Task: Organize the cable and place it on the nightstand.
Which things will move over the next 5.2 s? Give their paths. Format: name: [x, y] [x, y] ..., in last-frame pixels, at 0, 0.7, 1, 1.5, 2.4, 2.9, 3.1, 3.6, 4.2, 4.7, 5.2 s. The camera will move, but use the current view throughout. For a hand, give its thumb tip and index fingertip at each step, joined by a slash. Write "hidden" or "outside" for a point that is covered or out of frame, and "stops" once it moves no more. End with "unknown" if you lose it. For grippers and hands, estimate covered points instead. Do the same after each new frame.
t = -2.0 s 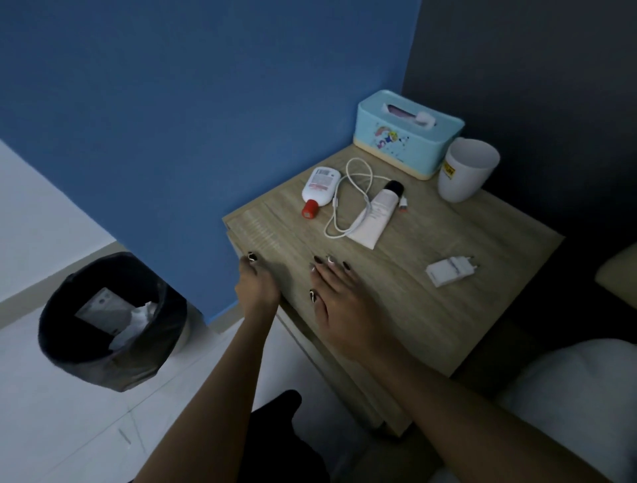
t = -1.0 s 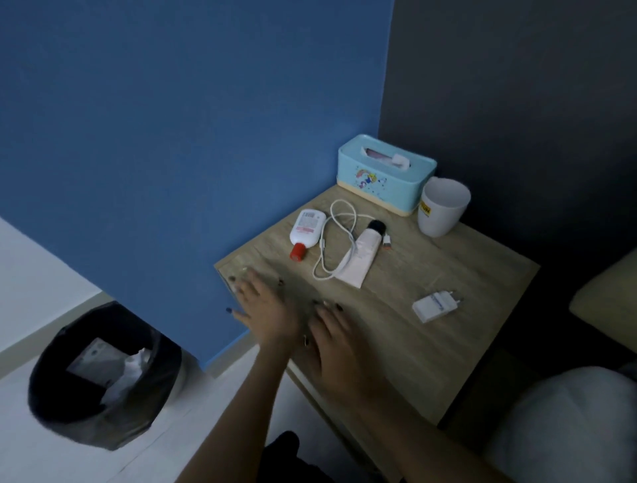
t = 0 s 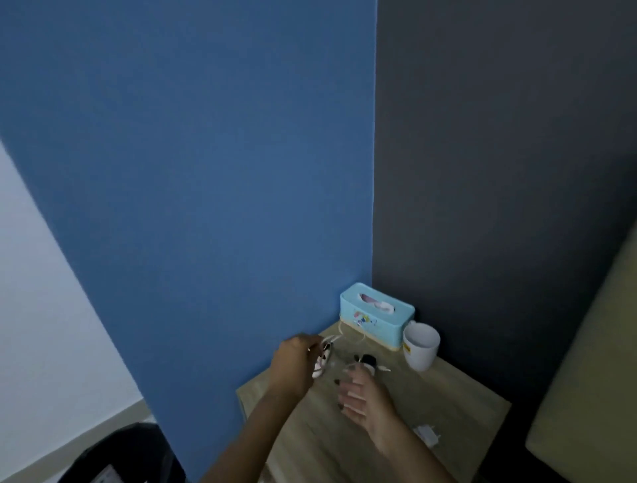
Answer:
white charging cable: [332, 342] [347, 299] [338, 276] [339, 278] [298, 317] [314, 334] [341, 308] [354, 350] [256, 339] [309, 263] [250, 292]
left hand: [321, 342]/[321, 359] [263, 309]/[278, 307] [231, 277]/[254, 281] [295, 304]/[311, 308] [240, 313]/[220, 343] [269, 350]/[276, 335] [296, 326]/[273, 281] [249, 277]/[260, 279] [241, 214]/[260, 203] [268, 323]/[293, 339] [215, 185]/[208, 166]
right hand: [349, 365]/[340, 375] [373, 289]/[358, 317] [371, 274]/[344, 290] [342, 247]/[305, 266] [401, 319]/[395, 324] [394, 245]/[391, 232] [337, 261]/[346, 247] [325, 293]/[317, 292] [267, 360]/[268, 377] [313, 260]/[298, 262] [253, 346]/[242, 353]

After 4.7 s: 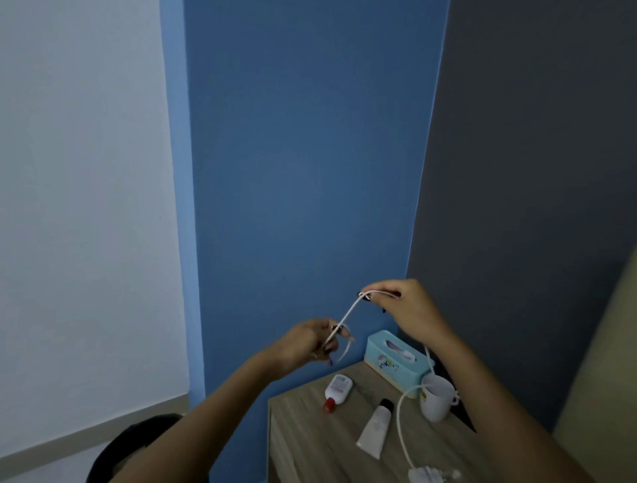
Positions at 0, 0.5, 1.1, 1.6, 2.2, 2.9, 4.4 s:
white charging cable: [360, 298] [316, 310] [358, 295] [327, 294] [294, 320] [316, 287] [332, 321]
left hand: [334, 329]/[349, 342] [320, 237]/[320, 227] [321, 302]/[304, 321] [323, 267]/[338, 263] [281, 302]/[274, 312] [305, 267]/[311, 271] [333, 288]/[314, 311]
right hand: [370, 293]/[360, 293] [320, 343]/[312, 347] [381, 291]/[375, 298] [331, 337]/[337, 347] [379, 340]/[372, 348] [346, 329]/[330, 340] [340, 306]/[338, 320]

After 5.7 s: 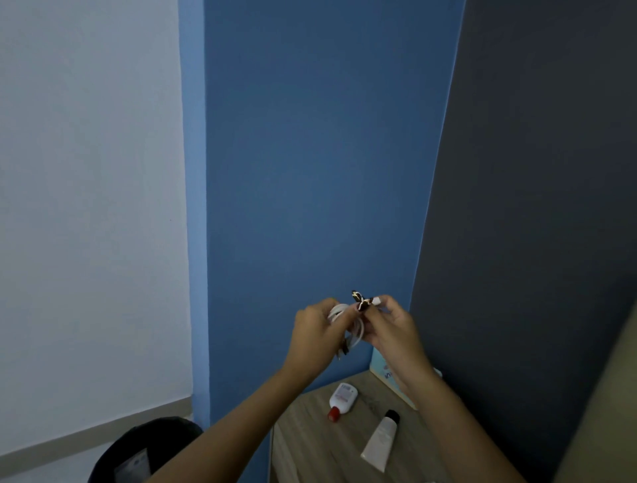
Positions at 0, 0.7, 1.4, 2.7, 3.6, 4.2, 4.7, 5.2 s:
white charging cable: [347, 326] [347, 323] [346, 340] [342, 341] [355, 332] [355, 323] stops
left hand: [356, 303]/[344, 327] [355, 293]/[341, 313] [356, 300]/[344, 328] [347, 302]/[339, 328] [348, 299]/[347, 319] [338, 299]/[345, 308] [336, 278]/[368, 307] [356, 312]/[350, 307]
right hand: [358, 303]/[361, 305] [343, 320]/[336, 314] [358, 342]/[349, 313] [348, 334]/[348, 296] [364, 318]/[361, 310] [371, 311]/[366, 306] [367, 313]/[364, 305] [364, 310]/[362, 306]

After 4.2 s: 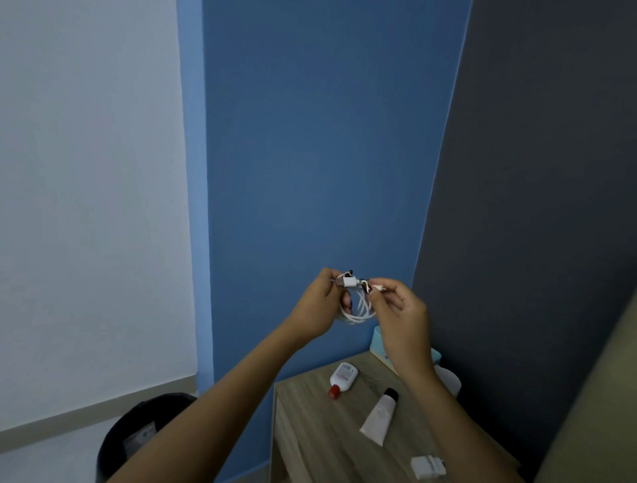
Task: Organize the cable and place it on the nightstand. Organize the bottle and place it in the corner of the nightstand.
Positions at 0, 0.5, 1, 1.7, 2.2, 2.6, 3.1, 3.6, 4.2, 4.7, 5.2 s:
white charging cable: [356, 302] [354, 298] [357, 301] [348, 307] [357, 300] [365, 311] [405, 335] [460, 385] [482, 412] [486, 456] [479, 452]
white charger plug: [428, 467] [428, 467] [428, 467] [428, 467] [428, 467] [428, 467] [428, 467] [428, 467] [438, 410] [457, 431] [459, 428]
left hand: [340, 279]/[347, 287] [338, 257]/[370, 286] [358, 291]/[352, 286] [342, 297]/[345, 288] [347, 295]/[352, 299] [359, 299]/[363, 307] [367, 345]/[373, 347] [438, 477]/[434, 444] [439, 412]/[431, 407] [464, 431]/[449, 414] [463, 426]/[449, 412]
right hand: [372, 290]/[368, 285] [369, 293]/[365, 284] [365, 290]/[364, 286] [356, 301]/[356, 300] [368, 295]/[371, 285] [376, 317]/[367, 327] [413, 338]/[404, 346] [466, 389]/[453, 391] [485, 417]/[476, 414] [498, 455]/[483, 465] [486, 452]/[486, 472]

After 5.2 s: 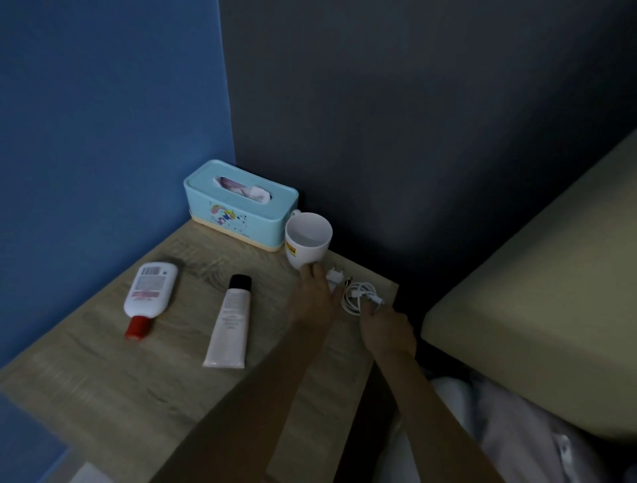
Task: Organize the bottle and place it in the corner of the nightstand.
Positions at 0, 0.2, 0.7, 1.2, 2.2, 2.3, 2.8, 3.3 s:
white bottle with red cap: [149, 295] [149, 295] [149, 295] [152, 293] [191, 226] [194, 222] [195, 214] [188, 214]
pale pink tube with black cap: [230, 324] [230, 324] [230, 324] [230, 324] [222, 230] [221, 227] [229, 220] [227, 220]
left hand: [342, 280]/[321, 266] [334, 280]/[318, 270] [289, 274]/[278, 273] [167, 308]/[126, 273] [197, 224]/[182, 204] [199, 220]/[185, 202] [201, 215]/[185, 196] [191, 213]/[169, 188]
right hand: [370, 298]/[373, 324] [370, 299]/[371, 332] [304, 296]/[302, 316] [211, 336]/[190, 310] [225, 246]/[229, 230] [224, 244]/[229, 228] [229, 243]/[240, 226] [231, 245]/[249, 231]

